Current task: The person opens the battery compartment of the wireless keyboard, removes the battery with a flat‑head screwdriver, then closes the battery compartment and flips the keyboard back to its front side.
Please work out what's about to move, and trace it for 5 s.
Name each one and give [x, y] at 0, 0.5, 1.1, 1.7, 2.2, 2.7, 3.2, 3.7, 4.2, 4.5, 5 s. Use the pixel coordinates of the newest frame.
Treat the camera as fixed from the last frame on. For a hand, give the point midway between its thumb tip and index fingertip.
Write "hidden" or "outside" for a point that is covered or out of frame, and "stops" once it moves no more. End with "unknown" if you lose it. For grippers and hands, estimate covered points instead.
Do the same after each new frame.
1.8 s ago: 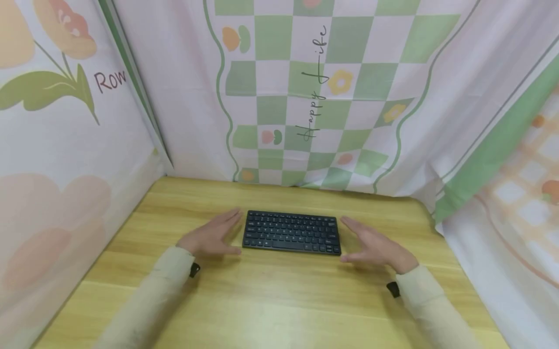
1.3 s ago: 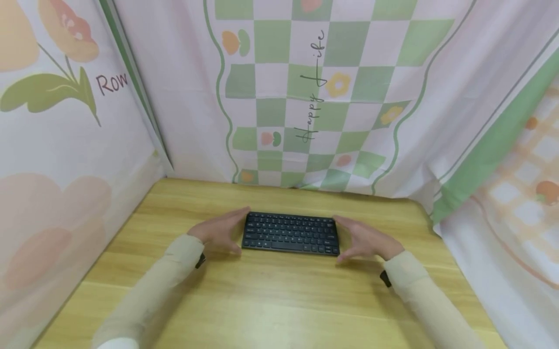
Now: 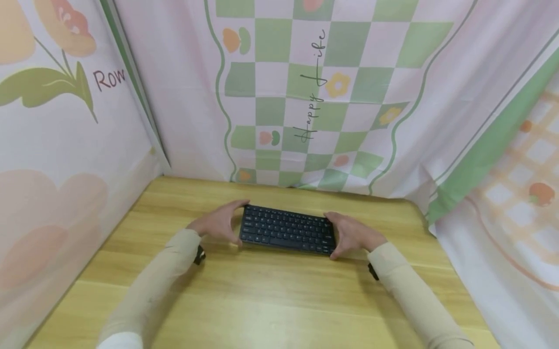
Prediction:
black wireless keyboard: [287, 230] [276, 211] [269, 197] [275, 199] [276, 199] [292, 202] [313, 221] [317, 230] [300, 230] [283, 234] [279, 239]
left hand: [257, 222] [257, 189] [284, 162] [291, 161] [293, 163] [284, 191] [280, 222] [285, 229] [268, 226] [252, 230] [251, 233]
right hand: [339, 235] [332, 232] [335, 209] [304, 166] [292, 162] [323, 170] [366, 207] [374, 225] [357, 227] [338, 230] [334, 239]

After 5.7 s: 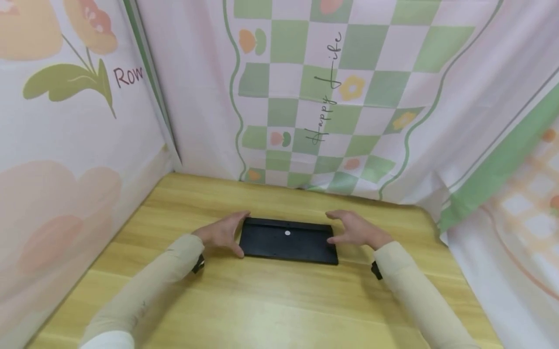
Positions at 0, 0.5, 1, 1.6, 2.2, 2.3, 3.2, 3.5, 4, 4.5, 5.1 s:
right hand: [338, 227] [329, 227] [327, 227] [329, 228] [332, 228] [333, 228] [339, 217] [340, 218] [354, 212] [399, 237] [394, 247]

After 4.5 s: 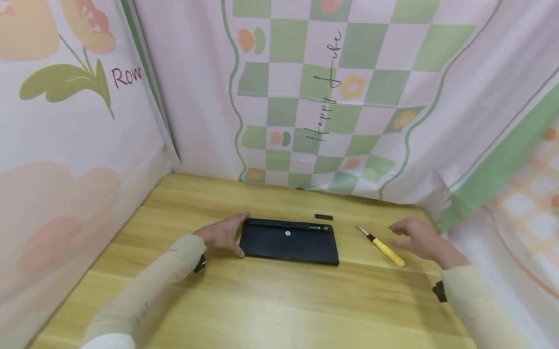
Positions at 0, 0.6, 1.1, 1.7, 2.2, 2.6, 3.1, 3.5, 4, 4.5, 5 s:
yellow-handled screwdriver: [382, 246] [383, 248] [385, 247] [383, 246] [384, 246] [368, 238] [344, 227] [342, 225] [338, 222] [330, 220] [331, 218]
right hand: [400, 237] [394, 246] [392, 249] [395, 249] [395, 246] [379, 238] [357, 228] [355, 226] [354, 223] [344, 222] [346, 217]

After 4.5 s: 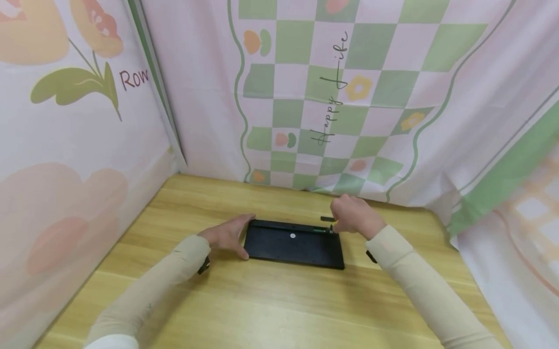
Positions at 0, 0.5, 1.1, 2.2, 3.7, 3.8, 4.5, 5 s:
yellow-handled screwdriver: [335, 224] [335, 220] [349, 219] [411, 249] [404, 268] [413, 269] stops
right hand: [350, 225] [352, 220] [363, 221] [407, 246] [393, 247] [386, 244] [338, 233] [337, 233]

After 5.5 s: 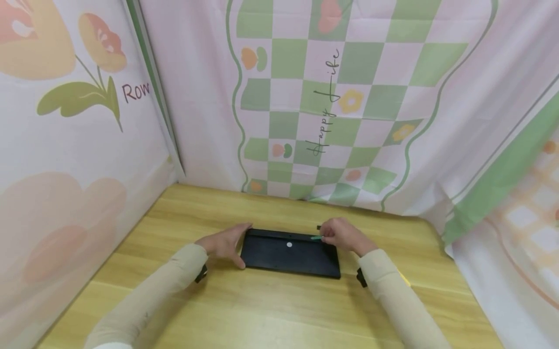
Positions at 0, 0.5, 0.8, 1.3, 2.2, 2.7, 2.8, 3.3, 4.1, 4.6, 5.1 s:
small green battery: [317, 238] [343, 231] [350, 232] [347, 235] [347, 235] hidden hidden hidden hidden hidden hidden
right hand: [333, 239] [360, 232] [366, 234] [365, 235] [364, 234] [352, 229] [350, 228] [337, 228] [339, 226] [334, 232] [331, 235]

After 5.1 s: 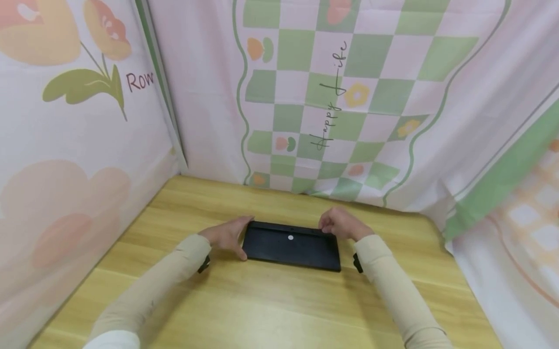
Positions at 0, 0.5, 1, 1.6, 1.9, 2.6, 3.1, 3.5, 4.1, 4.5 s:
black wireless keyboard: [291, 246] [291, 246] [291, 246] [291, 246] [291, 246] [291, 245] [287, 236] [278, 213] [290, 208] [295, 207]
left hand: [263, 237] [264, 237] [263, 237] [264, 236] [261, 238] [262, 238] [261, 219] [268, 183] [310, 172] [311, 175]
right hand: [333, 230] [332, 230] [334, 236] [336, 236] [347, 244] [346, 251] [344, 249] [348, 238] [329, 182] [315, 175]

